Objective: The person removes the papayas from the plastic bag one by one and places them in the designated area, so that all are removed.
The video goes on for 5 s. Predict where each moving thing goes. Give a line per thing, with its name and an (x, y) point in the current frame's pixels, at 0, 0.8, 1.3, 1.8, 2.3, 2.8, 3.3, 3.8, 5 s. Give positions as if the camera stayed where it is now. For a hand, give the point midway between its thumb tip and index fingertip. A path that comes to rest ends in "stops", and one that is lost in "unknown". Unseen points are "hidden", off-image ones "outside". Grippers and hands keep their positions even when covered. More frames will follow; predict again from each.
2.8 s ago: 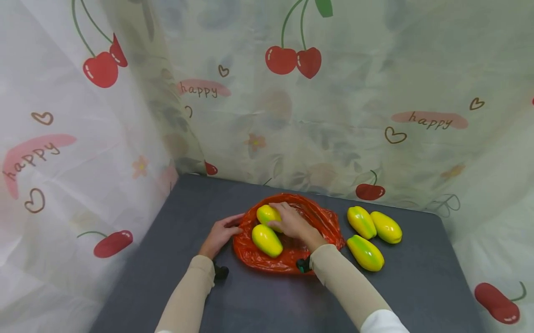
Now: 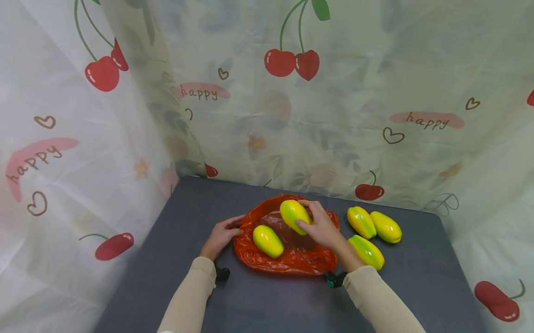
yellow-green papaya: (295, 216) (316, 218) (338, 219) (360, 220) (382, 230) (393, 243) (397, 253) (396, 259) (391, 259)
right hand: (296, 209) (317, 212) (337, 211) (359, 213) (382, 221) (392, 235) (396, 245) stops

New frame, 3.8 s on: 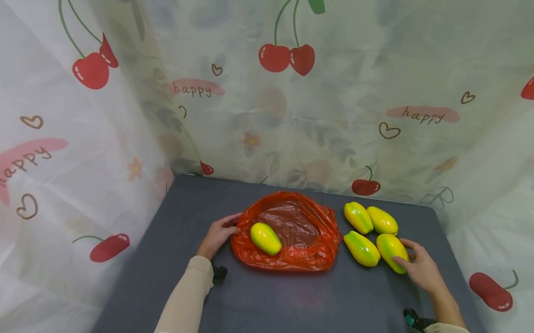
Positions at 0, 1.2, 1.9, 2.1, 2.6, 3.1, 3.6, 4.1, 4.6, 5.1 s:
right hand: (390, 243) (390, 241) (390, 231) (384, 226) (361, 219) (336, 219) (316, 219) unknown

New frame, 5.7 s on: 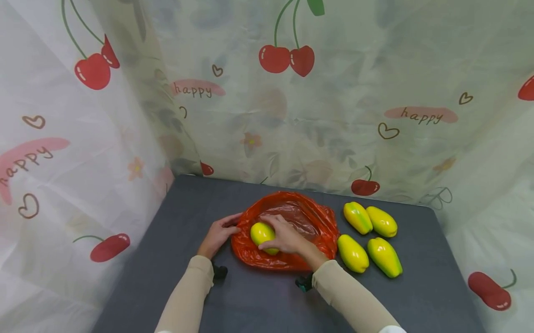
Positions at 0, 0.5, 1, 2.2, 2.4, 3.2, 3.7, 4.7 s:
yellow-green papaya: (265, 239) (265, 239) (267, 238) (281, 230) (287, 231) (307, 229) (322, 225) (361, 223)
right hand: (260, 228) (260, 231) (263, 229) (278, 222) (285, 222) (306, 222) (322, 218) (360, 214)

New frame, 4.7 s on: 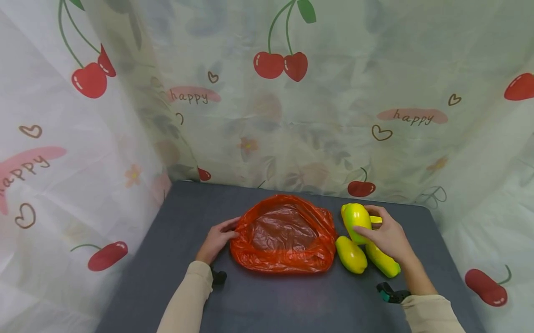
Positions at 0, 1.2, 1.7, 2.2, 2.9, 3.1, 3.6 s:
yellow-green papaya: (358, 224) (406, 227) (411, 237) (407, 242) (404, 244) stops
right hand: (356, 214) (405, 217) (412, 226) (409, 231) (404, 234) (403, 233) (408, 231)

